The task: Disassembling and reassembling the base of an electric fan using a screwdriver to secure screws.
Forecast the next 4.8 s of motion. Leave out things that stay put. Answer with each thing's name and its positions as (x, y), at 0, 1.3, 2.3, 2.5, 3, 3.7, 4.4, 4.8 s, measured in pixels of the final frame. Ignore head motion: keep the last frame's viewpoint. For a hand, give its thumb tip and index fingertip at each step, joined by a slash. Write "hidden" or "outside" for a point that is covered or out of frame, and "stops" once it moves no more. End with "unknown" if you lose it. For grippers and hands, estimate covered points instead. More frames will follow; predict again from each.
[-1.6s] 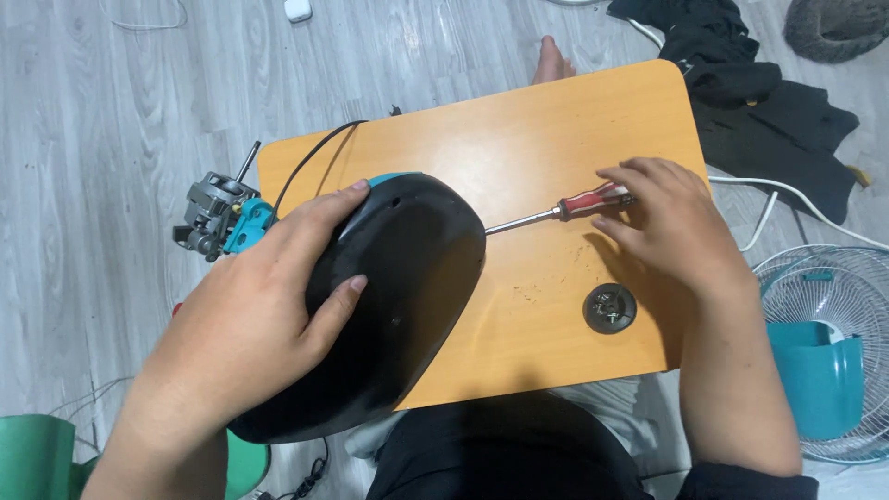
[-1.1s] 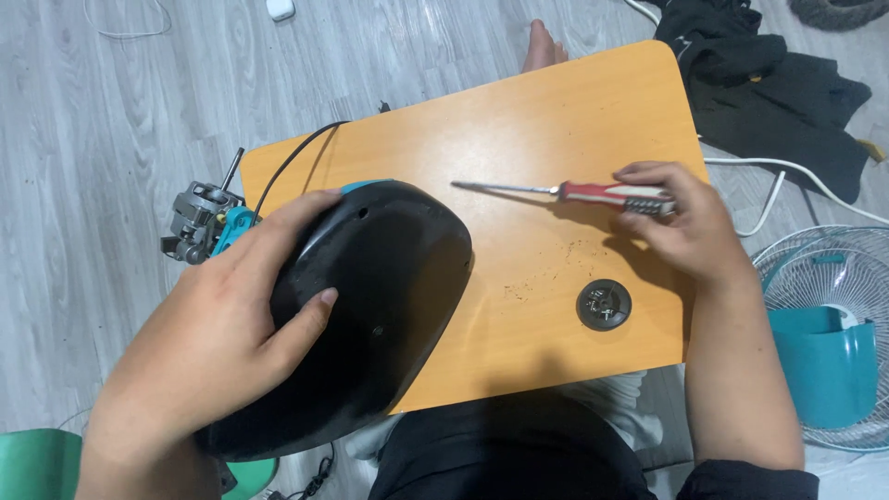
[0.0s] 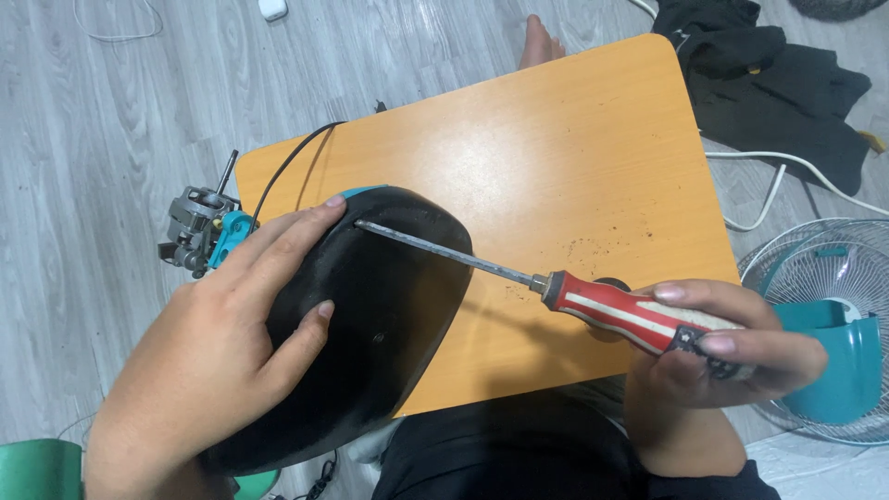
screwdriver with stars-and-stripes handle: (558, 290) (564, 289) (615, 304) (623, 310) (597, 341) (542, 377) (559, 324) (558, 323)
teal fan body with motor: (354, 192) (355, 194) (359, 202) (353, 205) (352, 211) (357, 206) stops
left hand: (313, 312)/(334, 203) (327, 313)/(348, 204) (330, 329)/(341, 214) (323, 336)/(329, 222) (320, 345)/(323, 231) (327, 337)/(333, 223) (333, 326)/(349, 209) (333, 322)/(354, 205)
right hand: (677, 368)/(720, 336) (686, 366)/(679, 306) (740, 382)/(824, 343) (737, 356)/(796, 360) (737, 377)/(670, 372) (618, 497)/(628, 425) (674, 461)/(683, 378) (658, 458)/(669, 336)

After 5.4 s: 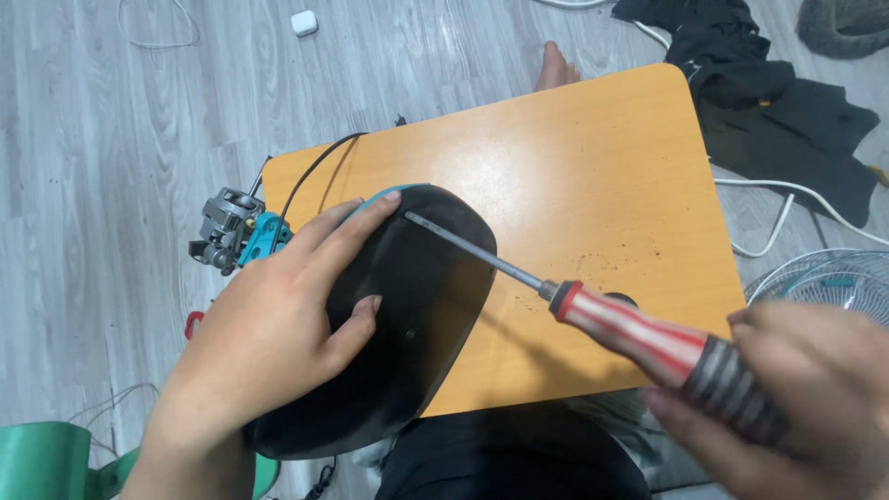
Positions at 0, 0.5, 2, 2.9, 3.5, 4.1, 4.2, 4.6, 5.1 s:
screwdriver with stars-and-stripes handle: (583, 308) (591, 304) (600, 294) (598, 325) (607, 303) (601, 328) (612, 309) (630, 329) (677, 333)
teal fan body with motor: (381, 194) (381, 194) (366, 196) (361, 202) (362, 202) (357, 204) (357, 204) (355, 207) (363, 207)
left hand: (365, 308)/(388, 197) (367, 308)/(390, 194) (370, 300)/(384, 184) (370, 302)/(380, 187) (368, 305)/(377, 188) (368, 308)/(375, 193) (368, 308)/(373, 193) (363, 312)/(369, 197) (368, 315)/(373, 204)
right hand: (671, 410)/(709, 370) (679, 408)/(690, 384) (702, 420)/(773, 341) (681, 455)/(717, 378) (694, 411)/(719, 390) (681, 429)/(741, 347) (678, 410)/(758, 364) (722, 429)/(776, 400) (780, 410)/(845, 347)

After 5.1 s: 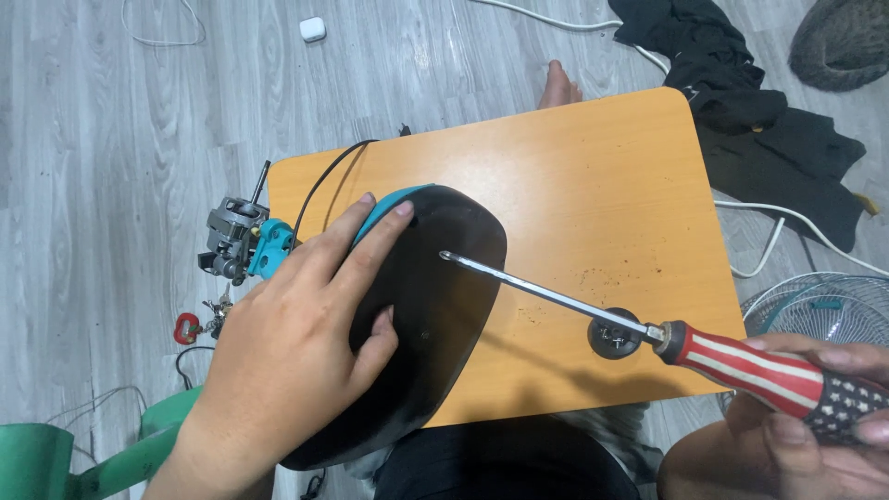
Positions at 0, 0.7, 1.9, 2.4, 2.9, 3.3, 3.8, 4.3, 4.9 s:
screwdriver with stars-and-stripes handle: (675, 343) (617, 340) (605, 341) (600, 349) (609, 329) (643, 341) (620, 332) (600, 356) (609, 325)
left hand: (381, 313)/(395, 202) (380, 318)/(378, 215) (383, 317)/(388, 212) (385, 311)/(392, 208) (384, 314)/(390, 208) (384, 314)/(391, 210) (386, 315)/(385, 214) (388, 314)/(398, 210) (387, 314)/(398, 207)
right hand: (773, 419)/(836, 361) (703, 430)/(797, 410) (704, 488)/(738, 390) (743, 460)/(719, 387) (732, 442)/(719, 355) (742, 444)/(776, 373) (708, 423)/(779, 411) (678, 482)/(689, 408) (711, 479)/(706, 389)

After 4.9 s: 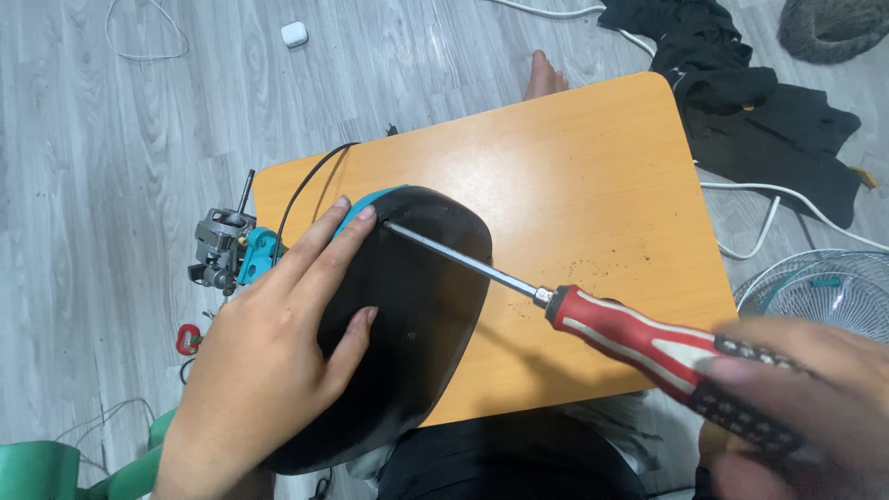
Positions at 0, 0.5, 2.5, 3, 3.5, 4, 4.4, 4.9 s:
screwdriver with stars-and-stripes handle: (583, 315) (591, 298) (703, 361) (687, 237) (621, 243) stops
black fan base cover: (392, 331) (397, 330) (405, 348) (407, 338) (427, 350) (468, 383) (463, 403) (463, 411)
teal fan body with motor: (363, 204) (367, 207) (352, 232) (362, 202) (399, 215) (407, 265) (390, 269) (383, 272)
left hand: (361, 318)/(363, 211) (370, 313)/(372, 210) (375, 352)/(380, 266) (420, 299)/(383, 218) (432, 312)/(410, 290) (456, 371)/(452, 329) (453, 377)/(442, 334) (452, 395)/(440, 348)
right hand: (696, 465)/(684, 375) (719, 394)/(788, 382) (871, 377)/(855, 358) (741, 290)/(776, 294) (650, 293)/(665, 273) (545, 341)/(531, 255) (500, 345)/(470, 320) (503, 356)/(478, 336)

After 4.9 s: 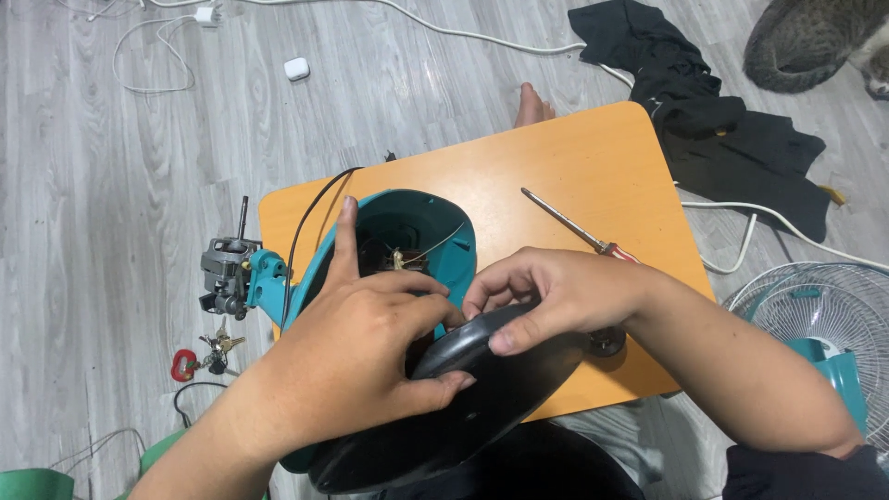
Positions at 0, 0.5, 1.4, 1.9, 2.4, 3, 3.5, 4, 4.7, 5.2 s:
black fan base cover: (465, 400) (463, 400) (477, 390) (581, 440) (728, 360) (603, 246) (593, 222) (587, 215) (652, 318) (682, 364)
teal fan body with motor: (392, 264) (379, 269) (379, 268) (379, 268) (404, 312) (408, 305) (353, 267) (353, 267) (344, 297) (345, 318)
left hand: (456, 383)/(443, 340) (455, 377)/(445, 337) (443, 424)/(478, 345) (412, 257)/(409, 219) (384, 243)/(378, 201) (387, 241)/(387, 208) (453, 341)/(486, 317) (395, 258)/(379, 192) (290, 267)/(285, 198) (285, 329)/(287, 246)
right hand: (502, 346)/(478, 332) (513, 351)/(478, 317) (559, 381)/(546, 328) (759, 476)/(750, 447) outside (609, 336)/(581, 326) (608, 328)/(582, 326) (608, 342)/(581, 344) unknown

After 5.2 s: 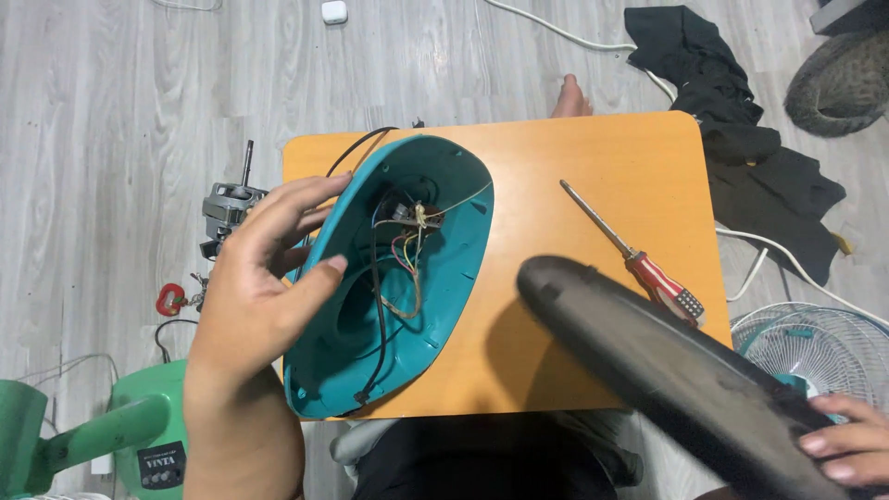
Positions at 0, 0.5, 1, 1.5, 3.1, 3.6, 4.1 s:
black fan base cover: (681, 382) (636, 388) (667, 365) (697, 366) hidden hidden hidden
teal fan body with motor: (389, 275) (387, 278) (389, 279) (387, 273) (334, 269) (316, 271) (337, 273)
left hand: (332, 275)/(347, 189) (319, 293)/(343, 178) (328, 287)/(347, 179) (315, 282)/(347, 190) (229, 277)/(278, 251) (244, 272)/(277, 256) (238, 289)/(261, 278)
right hand: (868, 498)/(845, 473) (768, 488)/(742, 482) (783, 488)/(774, 482) (819, 496)/(830, 496) unknown

